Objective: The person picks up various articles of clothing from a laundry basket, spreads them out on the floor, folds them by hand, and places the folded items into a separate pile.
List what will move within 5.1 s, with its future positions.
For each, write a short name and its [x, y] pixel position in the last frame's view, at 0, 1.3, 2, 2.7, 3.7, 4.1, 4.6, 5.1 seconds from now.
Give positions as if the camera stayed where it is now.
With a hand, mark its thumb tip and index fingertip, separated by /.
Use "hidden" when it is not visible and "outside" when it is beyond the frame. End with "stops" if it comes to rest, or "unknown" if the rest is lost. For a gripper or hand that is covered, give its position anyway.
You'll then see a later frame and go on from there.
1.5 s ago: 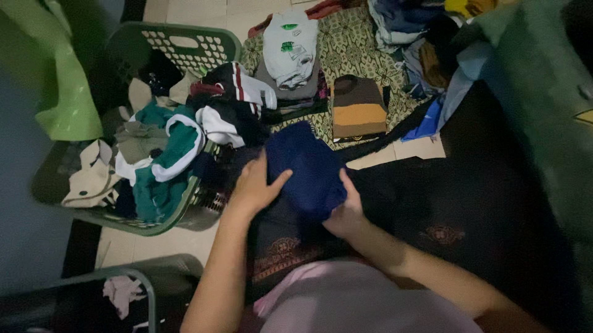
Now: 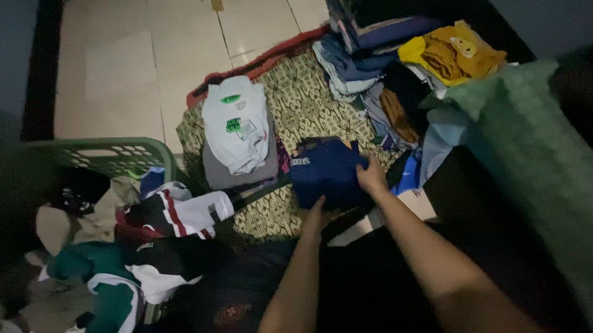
navy blue folded shirt: [329, 176] [334, 210] stops
teal garment with white stripes: [97, 282] [147, 256] [297, 148] [366, 213] [356, 235] [343, 227] [334, 240] [336, 243]
left hand: [321, 197]/[317, 199] outside outside/[165, 301] [391, 249]/[365, 207] [354, 290]/[345, 270] [330, 260]/[346, 248] [318, 251]/[328, 243] [325, 264]/[330, 253]
right hand: [356, 166]/[366, 153] outside [361, 173]/[339, 166] [401, 238]/[443, 216] [401, 233]/[383, 245] [393, 254]/[384, 233] [354, 296]/[352, 272] [359, 290]/[347, 277]

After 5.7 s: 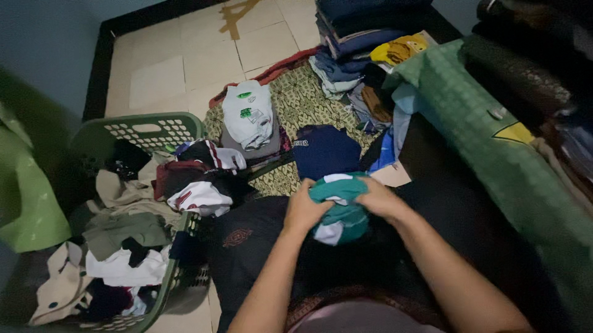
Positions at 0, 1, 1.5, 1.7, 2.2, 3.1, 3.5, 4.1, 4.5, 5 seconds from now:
teal garment with white stripes: [339, 206] [333, 207] [335, 204] [338, 205] [326, 184] [338, 199] [338, 209] [329, 212] [310, 194] [300, 182]
left hand: [328, 204]/[316, 189] [316, 187]/[316, 182] [323, 204]/[310, 185] [322, 192]/[321, 183] [325, 194]/[326, 186] [335, 200]/[331, 183] [325, 193]/[322, 182] [305, 206]/[329, 183] [285, 185]/[290, 181] [276, 150]/[286, 153]
right hand: [351, 196]/[346, 190] [329, 214]/[331, 191] [340, 191]/[336, 184] [335, 201]/[330, 189] [347, 178]/[345, 161] [345, 181]/[346, 167] [340, 206]/[335, 191] [330, 187]/[319, 174] [344, 162]/[342, 162] [303, 196]/[305, 166]

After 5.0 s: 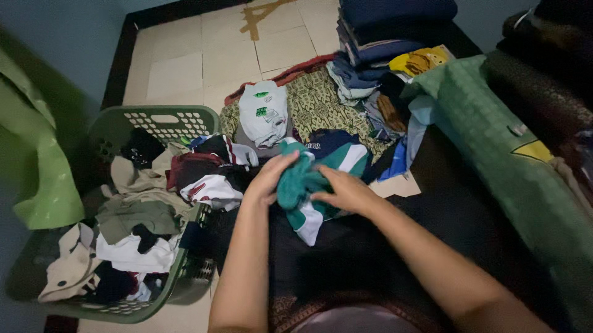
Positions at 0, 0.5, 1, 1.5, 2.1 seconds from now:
teal garment with white stripes: [312, 185] [334, 160] [335, 181] [336, 192] [343, 204]
left hand: [291, 152]/[300, 156] [315, 163]/[321, 172] [274, 141]/[285, 144] [311, 176]/[307, 161] [336, 201]/[343, 188]
right hand: [314, 199]/[318, 170] [334, 166]/[324, 170] [389, 167]/[397, 158] [340, 172]/[333, 168] [360, 171]/[355, 159]

